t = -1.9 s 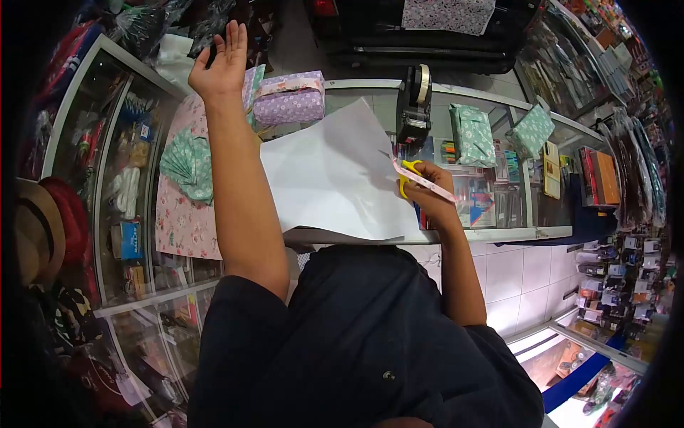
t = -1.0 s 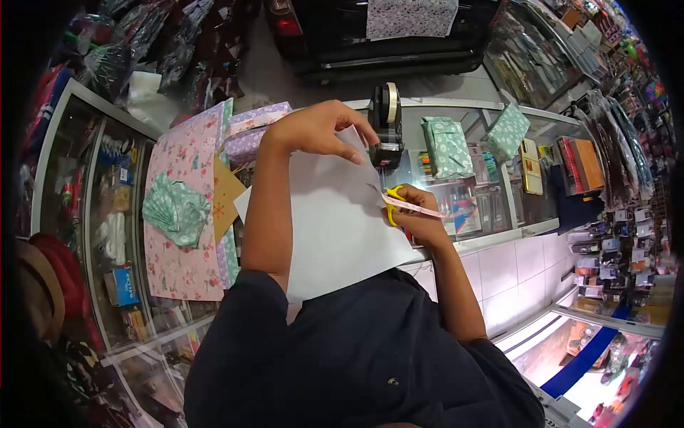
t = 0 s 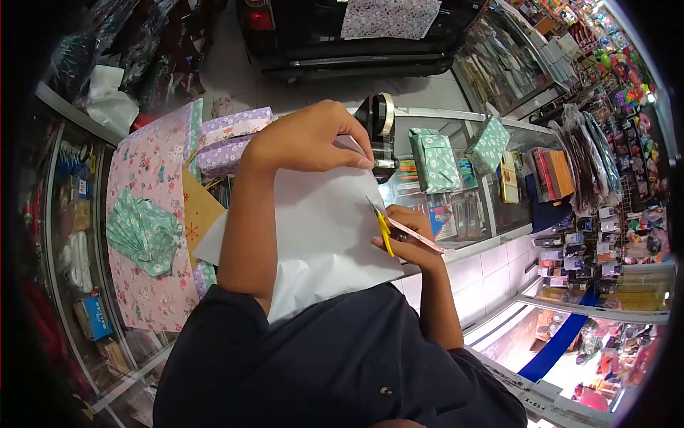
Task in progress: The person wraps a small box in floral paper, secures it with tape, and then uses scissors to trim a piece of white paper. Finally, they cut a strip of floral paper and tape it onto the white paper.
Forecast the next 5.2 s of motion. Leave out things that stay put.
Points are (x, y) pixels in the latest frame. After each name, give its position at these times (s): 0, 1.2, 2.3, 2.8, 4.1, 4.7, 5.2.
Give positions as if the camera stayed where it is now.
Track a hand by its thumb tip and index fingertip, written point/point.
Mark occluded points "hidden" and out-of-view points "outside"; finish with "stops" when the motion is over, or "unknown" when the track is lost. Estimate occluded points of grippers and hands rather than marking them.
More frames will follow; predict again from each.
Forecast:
pink floral paper strip: (413, 233) (415, 231) (414, 227) (422, 209) (379, 193) stops

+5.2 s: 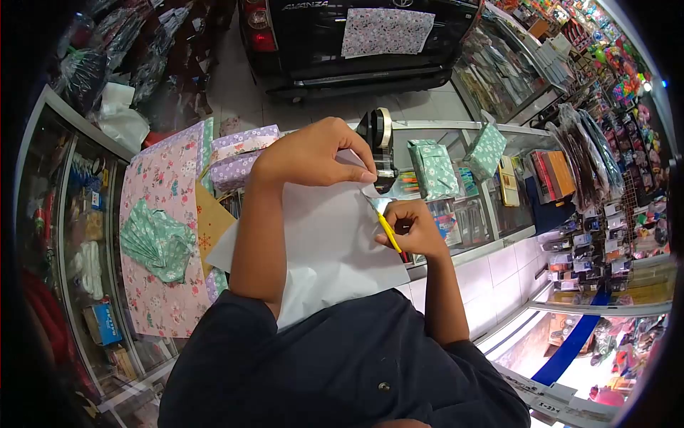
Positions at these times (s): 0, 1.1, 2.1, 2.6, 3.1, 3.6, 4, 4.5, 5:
pink floral paper strip: (379, 200) (377, 198) (372, 190) (372, 188) (372, 188) (373, 184) stops
left hand: (369, 183)/(368, 175) (372, 181)/(367, 173) (355, 170)/(352, 163) (359, 173)/(354, 165) (355, 173)/(351, 165) (357, 175)/(353, 167) (357, 169)/(352, 164) stops

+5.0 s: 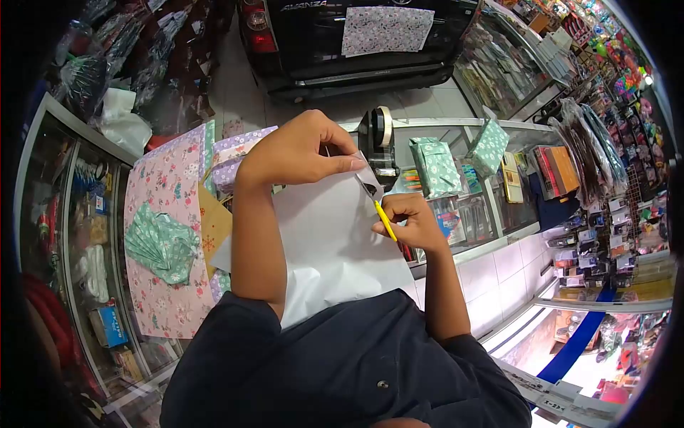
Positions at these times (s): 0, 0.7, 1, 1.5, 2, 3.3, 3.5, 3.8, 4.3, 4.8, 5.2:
pink floral paper strip: (373, 182) (371, 180) (371, 180) (373, 177) (371, 176) (362, 170) (364, 173) (364, 171) (363, 168) (376, 171) (380, 169)
left hand: (353, 169)/(350, 165) (354, 162)/(352, 157) (352, 163)/(352, 158) (353, 162)/(351, 157) (358, 158)/(353, 158) (361, 162)/(358, 161) (367, 167)/(364, 165) (366, 161)/(365, 159) (366, 151)/(379, 148) (374, 149)/(385, 147) (379, 155)/(388, 147)
right hand: (370, 232)/(393, 227) (368, 228)/(391, 224) (368, 230)/(392, 226) (367, 225)/(390, 224) (378, 232)/(403, 227) (373, 224)/(403, 215) stops

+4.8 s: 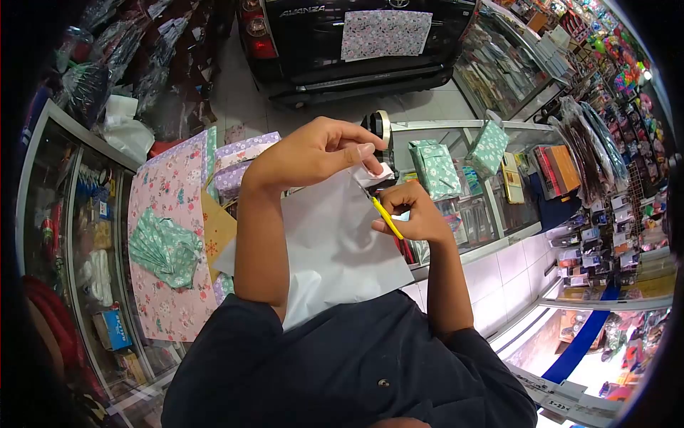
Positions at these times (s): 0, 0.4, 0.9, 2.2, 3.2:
yellow-handled scissors: (378, 204) (377, 204) (373, 200) (363, 246) (412, 239)
white paper sheet: (329, 242) (329, 242) (328, 242) (366, 272) (366, 272)
pink floral paper strip: (373, 174) (377, 173) (376, 169) (376, 150) hidden
left hand: (370, 153)/(382, 150) (375, 159)/(385, 151) (376, 157)/(384, 147) (352, 139)/(364, 100) unknown
right hand: (371, 227)/(402, 220) (370, 225)/(400, 221) (364, 220)/(392, 221) (376, 257)/(385, 252) (413, 250)/(420, 248)

